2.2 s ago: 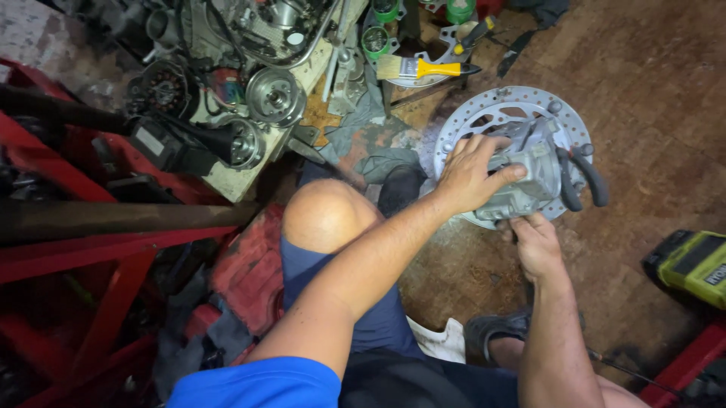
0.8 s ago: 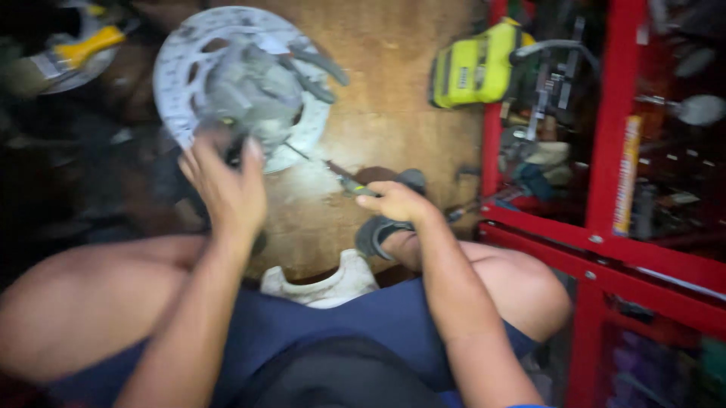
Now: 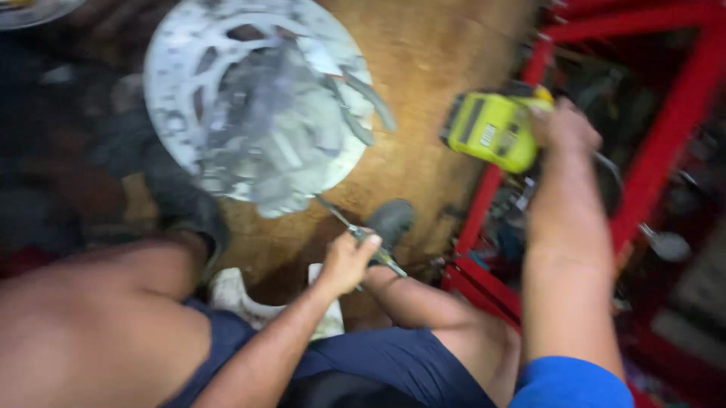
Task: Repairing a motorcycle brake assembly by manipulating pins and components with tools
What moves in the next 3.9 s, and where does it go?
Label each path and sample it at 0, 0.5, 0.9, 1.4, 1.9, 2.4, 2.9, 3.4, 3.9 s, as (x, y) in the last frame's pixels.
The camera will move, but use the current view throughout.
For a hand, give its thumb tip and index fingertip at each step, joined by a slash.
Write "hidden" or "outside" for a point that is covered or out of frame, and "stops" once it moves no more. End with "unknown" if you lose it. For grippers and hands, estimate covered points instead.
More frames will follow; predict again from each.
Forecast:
rotary tool flex-shaft handpiece: (369, 241) (374, 246) (375, 249) (376, 251) (375, 249) (383, 250) (382, 260) (381, 252) (380, 249)
short dark rubber tube: (330, 210) (330, 213) (332, 216) (333, 215) (339, 206) (343, 197) (347, 188) (358, 186) (369, 197)
left hand: (374, 238)/(374, 235) (378, 241)/(380, 238) (382, 244)/(384, 242) (381, 245)/(382, 242) (384, 242)/(383, 240) (307, 220)/(274, 206) (273, 168)/(239, 115) (265, 167)/(233, 112) (249, 168)/(222, 113)
right hand: (532, 107)/(558, 114) (519, 100)/(558, 106) (516, 110)/(562, 103) (506, 127)/(563, 95) (379, 275)/(369, 223) (374, 269)/(374, 252) (366, 274)/(371, 260) (366, 267)/(367, 254) (366, 263)/(372, 256)

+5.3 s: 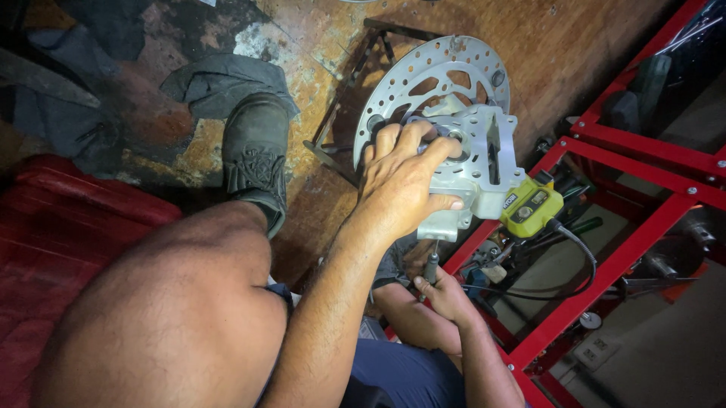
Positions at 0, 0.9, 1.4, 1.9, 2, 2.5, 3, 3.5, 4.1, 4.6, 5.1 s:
short dark rubber tube: hidden hidden hidden hidden hidden hidden hidden hidden (413, 213) (411, 234) (415, 236)
left hand: (456, 205)/(458, 154) (457, 206)/(457, 155) (457, 205)/(458, 155) (456, 205)/(457, 154) (456, 205)/(457, 154) (456, 204)/(457, 154) (457, 204)/(459, 154) (457, 200)/(459, 150) (446, 273)/(432, 261) (441, 270)/(439, 264) (444, 267)/(443, 264)
right hand: (411, 274)/(415, 274) (410, 273)/(415, 276) (411, 273)/(416, 276) (410, 273)/(416, 275) (410, 273)/(416, 275) (409, 273)/(415, 276) (409, 273)/(415, 273) (416, 275)/(421, 269) (420, 288)/(421, 267) (537, 206)/(557, 190) (541, 195)/(559, 186)

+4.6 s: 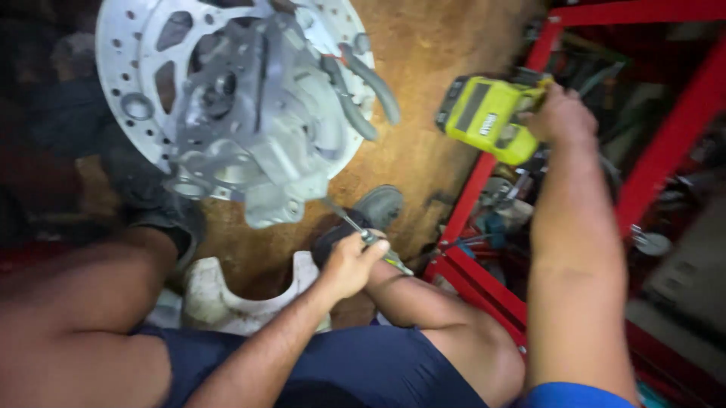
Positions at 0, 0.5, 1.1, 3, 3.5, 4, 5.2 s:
rotary tool flex-shaft handpiece: (380, 248) (378, 243) (374, 266) hidden hidden hidden outside
left hand: (384, 242)/(385, 235) (381, 239)/(385, 235) (394, 263)/(385, 244) unknown
right hand: (520, 119)/(547, 88) (519, 103)/(545, 82) (352, 236)/(340, 225) unknown

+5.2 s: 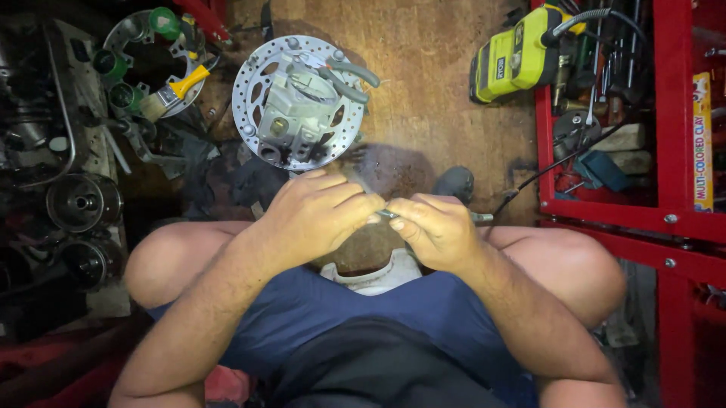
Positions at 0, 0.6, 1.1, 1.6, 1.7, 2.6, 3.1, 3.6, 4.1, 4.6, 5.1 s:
rotary tool flex-shaft handpiece: (437, 215) (432, 215) (429, 216) (431, 214) (433, 212) (433, 215) (435, 212) (438, 213) (432, 216) (423, 217) (421, 185)
long black rubber tube: hidden hidden hidden hidden (345, 196) (322, 176) (319, 199) (326, 203) (319, 203) (311, 215) (292, 127)
left hand: (377, 216)/(375, 205) (374, 215)/(355, 224) (369, 216)/(352, 225) (355, 206)/(364, 194) (332, 184)/(337, 170) (357, 192)/(357, 184) (374, 199)/(369, 192) (378, 201)/(375, 197) (374, 202)/(372, 199) (363, 205)/(360, 203) (350, 155)/(345, 160)
right hand: (396, 217)/(385, 207) (384, 216)/(378, 210) (379, 214)/(372, 206) (388, 212)/(378, 202) (390, 211)/(381, 199) (385, 210)/(370, 195) (386, 206)/(376, 193) (384, 206)/(376, 198) (379, 208)/(380, 203) (366, 210)/(377, 212) (344, 167)/(348, 137)

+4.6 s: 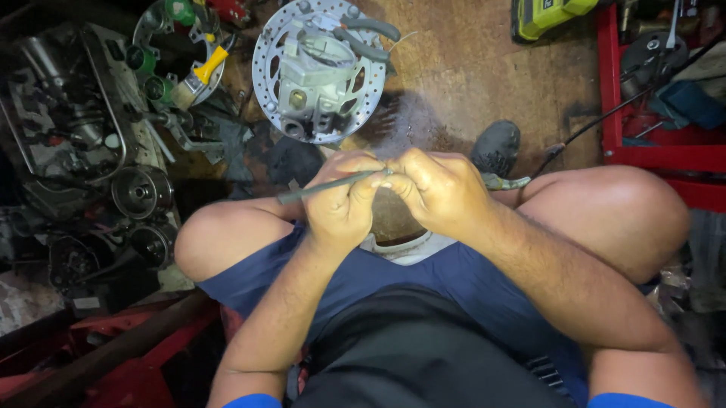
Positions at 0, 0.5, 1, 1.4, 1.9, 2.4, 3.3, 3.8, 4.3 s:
rotary tool flex-shaft handpiece: (451, 179) (448, 143) (442, 129) (426, 134) (407, 131) hidden hidden hidden hidden
long black rubber tube: (329, 186) (301, 95) (378, 103) (368, 107) hidden hidden hidden hidden hidden
left hand: (379, 170)/(378, 169) (365, 118)/(361, 124) (273, 81)/(267, 65) (289, 82)/(288, 72) (296, 85)/(291, 75) (301, 83)/(296, 76) (305, 80)/(304, 75) (305, 82)/(305, 80) (296, 81)/(301, 83)
right hand: (387, 176)/(400, 177) (361, 132)/(364, 99) (392, 122)/(395, 116) (373, 120)/(370, 101) (351, 111)/(351, 119) (378, 105)/(379, 114) (367, 105)/(362, 104) (358, 103)/(354, 103) (344, 103)/(343, 91)

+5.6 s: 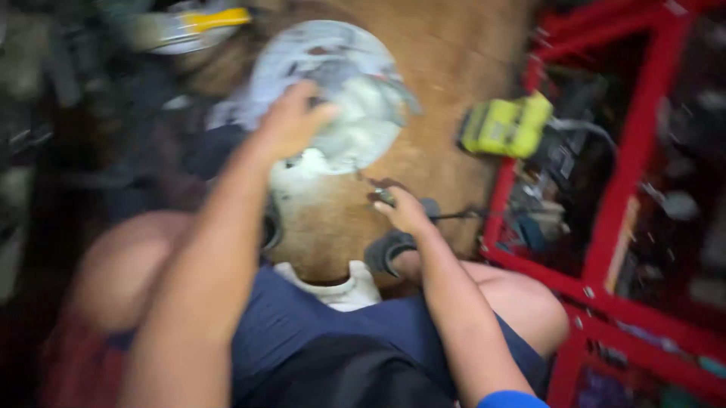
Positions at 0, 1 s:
rotary tool flex-shaft handpiece: (386, 197) (416, 223)
long black rubber tube: (363, 178) (368, 198)
left hand: (337, 113)/(324, 97) (418, 220)/(415, 218)
right hand: (371, 202)/(381, 192) (510, 122)/(536, 96)

